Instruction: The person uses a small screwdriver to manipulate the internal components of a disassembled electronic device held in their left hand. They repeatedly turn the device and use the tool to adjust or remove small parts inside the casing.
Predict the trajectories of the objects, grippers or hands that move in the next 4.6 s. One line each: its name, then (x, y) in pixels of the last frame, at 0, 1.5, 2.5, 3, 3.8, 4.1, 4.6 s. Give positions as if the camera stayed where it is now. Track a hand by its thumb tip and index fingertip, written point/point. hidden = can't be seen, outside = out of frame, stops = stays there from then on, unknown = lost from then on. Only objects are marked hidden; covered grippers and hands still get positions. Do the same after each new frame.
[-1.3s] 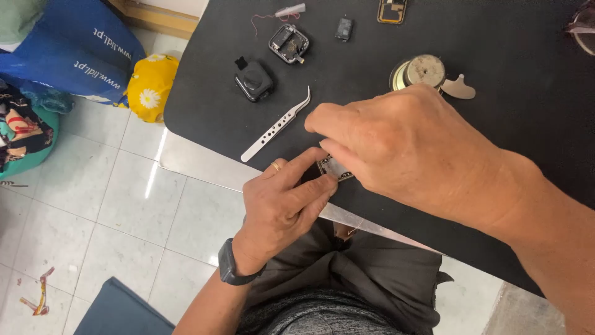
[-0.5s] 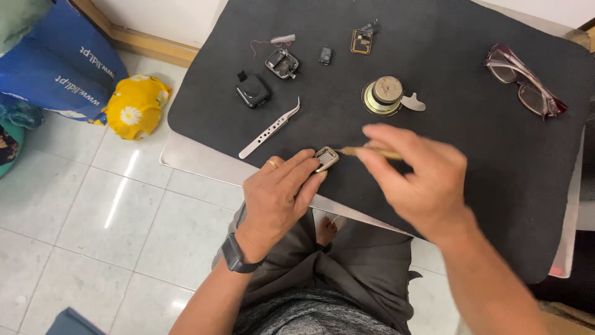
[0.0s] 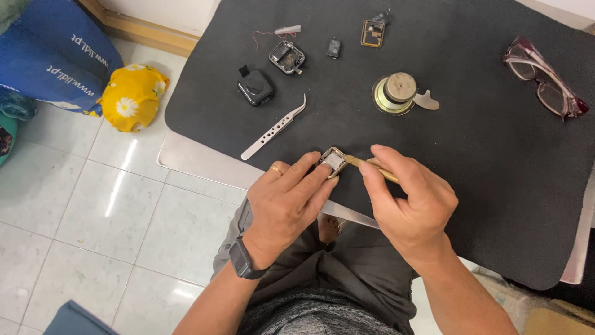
open silver smartwatch casing: (332, 163) (333, 163) (336, 163) (336, 158) (342, 144) (325, 156) (315, 165)
small gold screwdriver: (376, 170) (375, 176) (382, 156) (371, 145) (387, 172) (383, 162) (354, 167)
left hand: (333, 174)/(326, 167) (333, 174)/(330, 168) (343, 178)/(338, 167) (335, 173)/(339, 153) (331, 148)/(347, 129) (316, 157)/(328, 138) (300, 169)/(310, 154)
right hand: (369, 156)/(379, 151) (365, 163)/(376, 157) (381, 148)/(380, 130) (365, 146)/(342, 119) (391, 159)/(376, 141) (371, 159)/(365, 124) (342, 149)/(338, 141)

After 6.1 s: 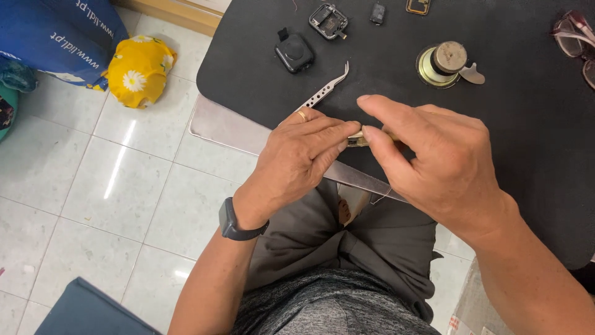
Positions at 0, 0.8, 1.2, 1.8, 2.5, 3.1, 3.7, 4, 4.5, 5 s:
small gold screwdriver: (390, 136) hidden hidden (364, 127) (361, 132) (374, 132) (387, 131) (394, 131) hidden hidden
left hand: (345, 142)/(359, 125) (342, 141)/(357, 131) (341, 143)/(359, 124) (339, 142)/(350, 116) (337, 142)/(348, 117) (339, 143)/(350, 120) (338, 142)/(351, 118) (343, 142)/(356, 125) stops
right hand: (380, 116)/(368, 105) (361, 116)/(338, 102) (360, 123)/(331, 109) (336, 118)/(344, 120) (360, 121)/(331, 110) (363, 123)/(338, 114) (350, 118)/(353, 121) (379, 112)/(368, 119) (385, 114)/(371, 117) (387, 111)/(367, 121)

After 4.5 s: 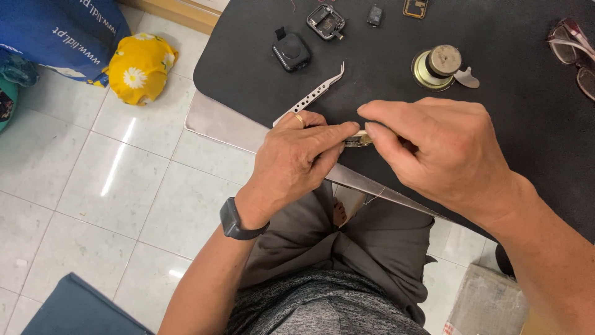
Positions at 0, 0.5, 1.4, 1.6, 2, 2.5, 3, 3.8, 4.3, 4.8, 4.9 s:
right hand: (380, 112)/(367, 115) (382, 109)/(363, 119) (386, 111)/(366, 117) (385, 112)/(368, 120) (364, 110)/(340, 112) (369, 127)/(331, 97) (378, 133)/(336, 107) (350, 118)/(342, 109) (370, 118)/(345, 109) (370, 127)/(346, 111) (356, 122)/(359, 116)

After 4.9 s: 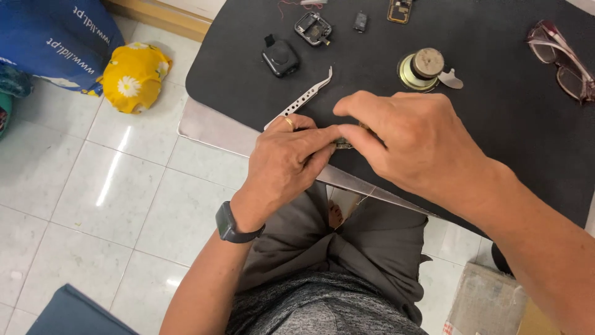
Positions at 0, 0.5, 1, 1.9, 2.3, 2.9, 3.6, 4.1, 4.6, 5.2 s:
right hand: (343, 123)/(346, 117) (354, 125)/(335, 125) (348, 120)/(343, 115) (361, 129)/(349, 124) (365, 131)/(359, 115) (361, 125)/(354, 120) (362, 127)/(349, 119) (364, 127)/(337, 110) (362, 112)/(354, 126) (365, 109)/(355, 127)

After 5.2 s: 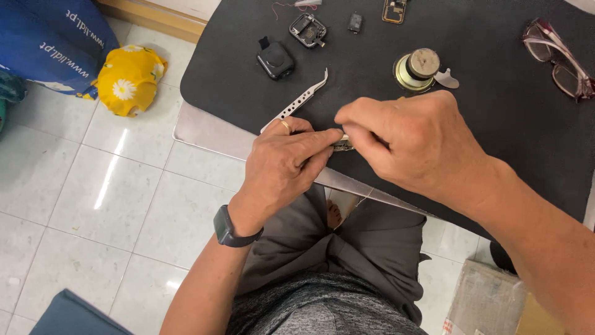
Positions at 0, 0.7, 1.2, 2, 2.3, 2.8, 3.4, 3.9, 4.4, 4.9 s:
small gold screwdriver: hidden hidden hidden (403, 141) (400, 138) (390, 136) hidden hidden (369, 141) (372, 141)
right hand: (362, 112)/(352, 129) (353, 121)/(337, 100) (350, 120)/(351, 112) (385, 116)/(373, 114) (381, 123)/(367, 110) (370, 124)/(367, 113) (353, 117)/(359, 128) (366, 135)/(354, 130) (382, 119)/(367, 119) (382, 121)/(375, 125)

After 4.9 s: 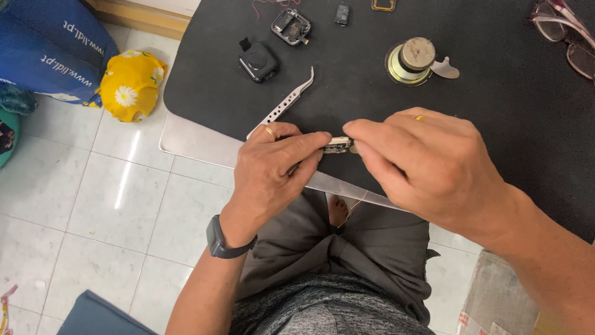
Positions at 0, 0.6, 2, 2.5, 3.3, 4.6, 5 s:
small gold screwdriver: (354, 148) (386, 145) hidden (373, 131) (369, 132) (366, 135) hidden
right hand: (365, 126)/(356, 131) (366, 120)/(371, 133) (343, 120)/(330, 118) (363, 117)/(341, 103) (358, 131)/(342, 105) (347, 125)/(346, 121) (354, 124)/(350, 125)

